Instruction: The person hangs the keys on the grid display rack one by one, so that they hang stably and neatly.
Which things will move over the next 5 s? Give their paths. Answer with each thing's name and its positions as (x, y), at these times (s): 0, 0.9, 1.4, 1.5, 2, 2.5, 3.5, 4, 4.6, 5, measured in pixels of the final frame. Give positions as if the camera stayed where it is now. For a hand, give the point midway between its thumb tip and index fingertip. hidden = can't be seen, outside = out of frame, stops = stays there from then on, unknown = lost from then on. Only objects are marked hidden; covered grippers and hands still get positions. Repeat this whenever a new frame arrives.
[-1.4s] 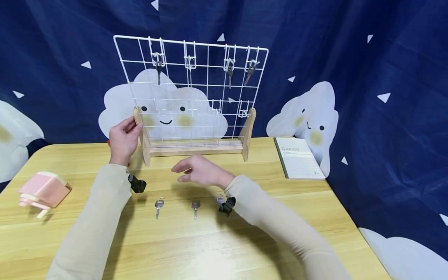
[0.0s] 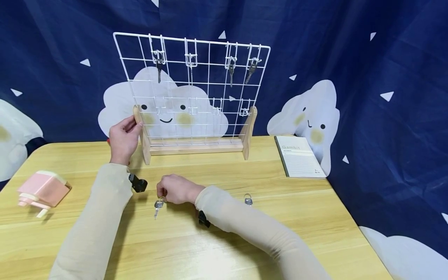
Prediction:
silver key on a ring: (158, 206) (161, 191) (165, 180) (165, 175) (161, 156) (156, 135) (160, 122) stops
right hand: (161, 201) (159, 187) (161, 173) (162, 169) (159, 149) (155, 126) (159, 114) (165, 119) (177, 141) (185, 158)

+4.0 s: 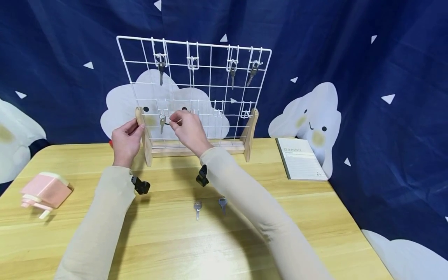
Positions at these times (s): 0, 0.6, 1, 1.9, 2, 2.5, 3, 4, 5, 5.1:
silver key on a ring: (197, 208) (197, 208) (197, 208) (197, 208) (197, 208) (198, 207) (198, 208) (197, 198) (195, 160) (195, 157)
right hand: (167, 121) (179, 142) (186, 160) (195, 199) (195, 200) (196, 204) (197, 202) (195, 193) (195, 155) (194, 152)

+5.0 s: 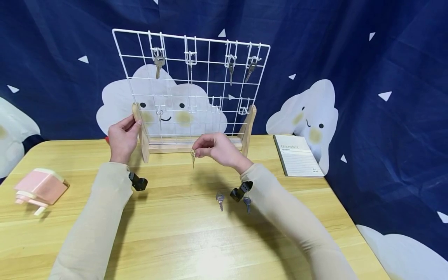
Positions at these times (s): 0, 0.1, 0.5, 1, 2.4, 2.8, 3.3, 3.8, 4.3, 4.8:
silver key on a ring: (193, 157) (193, 154) (191, 142) (192, 133) (191, 120) stops
right hand: (192, 152) (192, 148) (191, 136) (192, 126) (192, 114) (196, 117) (205, 133) (220, 166) (219, 188) (217, 196)

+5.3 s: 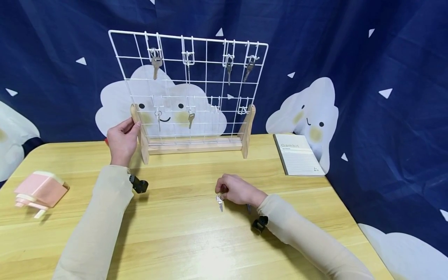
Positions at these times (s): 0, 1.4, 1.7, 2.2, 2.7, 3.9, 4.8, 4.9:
silver key on a ring: (220, 201) (220, 192) (219, 190) (220, 184) (219, 174) (218, 141) (217, 121) (217, 121)
right hand: (218, 196) (219, 186) (218, 185) (219, 179) (220, 168) (219, 133) (218, 114) (218, 113)

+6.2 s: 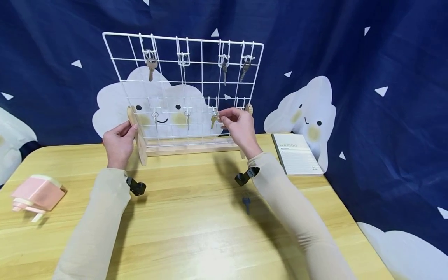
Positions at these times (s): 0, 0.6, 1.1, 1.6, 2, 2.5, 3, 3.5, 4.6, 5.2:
silver key on a ring: (246, 203) (246, 203) (246, 203) (246, 203) (246, 202) (247, 202) (246, 202) (245, 197) (242, 167) (242, 151)
right hand: (219, 116) (235, 139) (244, 177) (243, 195) (241, 196) (243, 197) (243, 195) (245, 189) (244, 160) (243, 143)

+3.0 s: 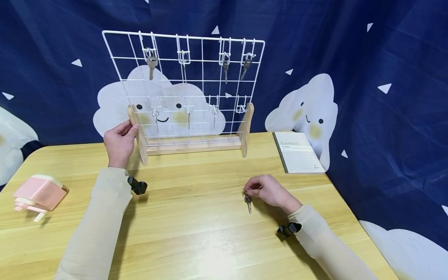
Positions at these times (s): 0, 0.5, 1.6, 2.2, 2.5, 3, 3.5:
silver key on a ring: (248, 201) (247, 196) (244, 166) (244, 149) (245, 141) (247, 127) (248, 119)
right hand: (244, 194) (246, 188) (245, 159) (244, 142) (245, 134) (248, 119) (248, 111)

